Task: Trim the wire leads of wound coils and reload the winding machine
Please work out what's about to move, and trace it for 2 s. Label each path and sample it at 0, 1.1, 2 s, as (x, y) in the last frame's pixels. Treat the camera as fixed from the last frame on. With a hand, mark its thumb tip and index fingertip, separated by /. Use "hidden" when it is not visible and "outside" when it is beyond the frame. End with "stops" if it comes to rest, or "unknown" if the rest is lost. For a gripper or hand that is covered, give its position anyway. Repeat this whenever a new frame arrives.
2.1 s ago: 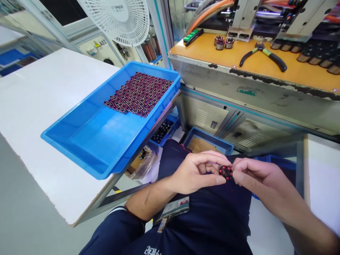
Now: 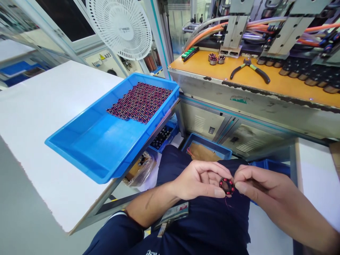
left hand: (227, 200)/(231, 180) (228, 218)/(230, 185) (233, 216)/(238, 185)
right hand: (233, 183)/(236, 194) (240, 198)/(241, 198) (245, 189)/(239, 190)

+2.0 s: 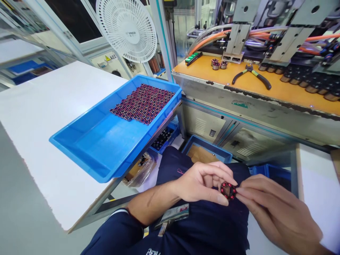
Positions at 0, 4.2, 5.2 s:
red-wound ring coil: (228, 191) (231, 177) (232, 179)
left hand: (232, 220)/(237, 189) (223, 197)/(228, 176) (232, 190)/(233, 179)
right hand: (244, 193)/(238, 194) (243, 186)/(242, 185) (237, 184)/(225, 179)

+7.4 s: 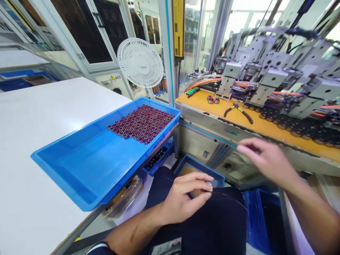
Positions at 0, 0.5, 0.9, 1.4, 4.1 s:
red-wound ring coil: (209, 186) (190, 178) (196, 179) (203, 182) (203, 189)
wire cutters with green-black handles: (237, 110) (236, 109) (248, 137) (225, 217) hidden
left hand: (211, 196)/(214, 193) (192, 186)/(194, 182) (198, 185)/(201, 182) (206, 190)/(208, 185) (205, 198)/(203, 183)
right hand: (236, 147)/(237, 147) (223, 114)/(238, 110) (247, 153)/(248, 134) (227, 241)/(220, 209) unknown

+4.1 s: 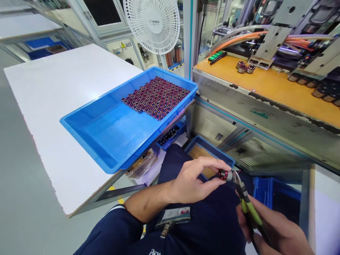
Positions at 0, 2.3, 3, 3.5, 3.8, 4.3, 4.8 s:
red-wound ring coil: (225, 175) (141, 93) hidden hidden hidden hidden hidden
red-wound ring coil: (241, 68) (241, 68) (246, 62) (226, 120) (223, 170) (226, 173) (235, 184)
wire cutters with green-black handles: hidden (275, 83) (276, 84) (290, 81) (283, 85) stops
left hand: (226, 184)/(227, 169) (151, 93)/(146, 86) (244, 73)/(245, 57) (230, 131)/(221, 102) (224, 179)/(226, 162) (233, 189)/(222, 156) (238, 202)/(235, 170)

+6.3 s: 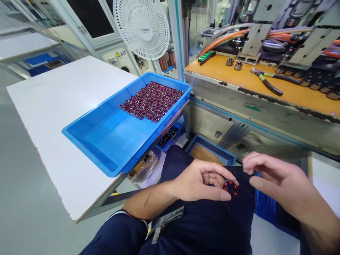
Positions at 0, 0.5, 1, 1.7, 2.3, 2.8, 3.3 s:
red-wound ring coil: (230, 188) (227, 186) (229, 191) (228, 193) (229, 197) (229, 193) (233, 184)
left hand: (234, 204)/(235, 182) (229, 202)/(233, 181) (229, 209)/(233, 187) (233, 237)/(236, 193) (229, 241)/(233, 196) (230, 234)/(235, 193) (232, 197)/(235, 182)
right hand: (243, 176)/(245, 172) (240, 174)/(245, 186) (236, 189)/(237, 199) (237, 195)/(236, 205) (248, 208)/(234, 203) (248, 198)/(240, 198) (245, 192)/(243, 194)

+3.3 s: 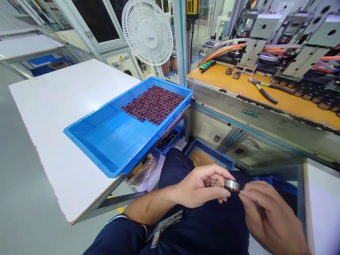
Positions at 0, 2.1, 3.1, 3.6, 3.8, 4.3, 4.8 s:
red-wound ring coil: (232, 186) (229, 178) (234, 176) (235, 179) (247, 177) (236, 174) (235, 174)
left hand: (231, 198)/(234, 184) (226, 199)/(226, 178) (237, 190)/(225, 169) (237, 193)/(238, 177) (223, 166)/(223, 148) (247, 188)/(244, 169) (241, 186)/(243, 172)

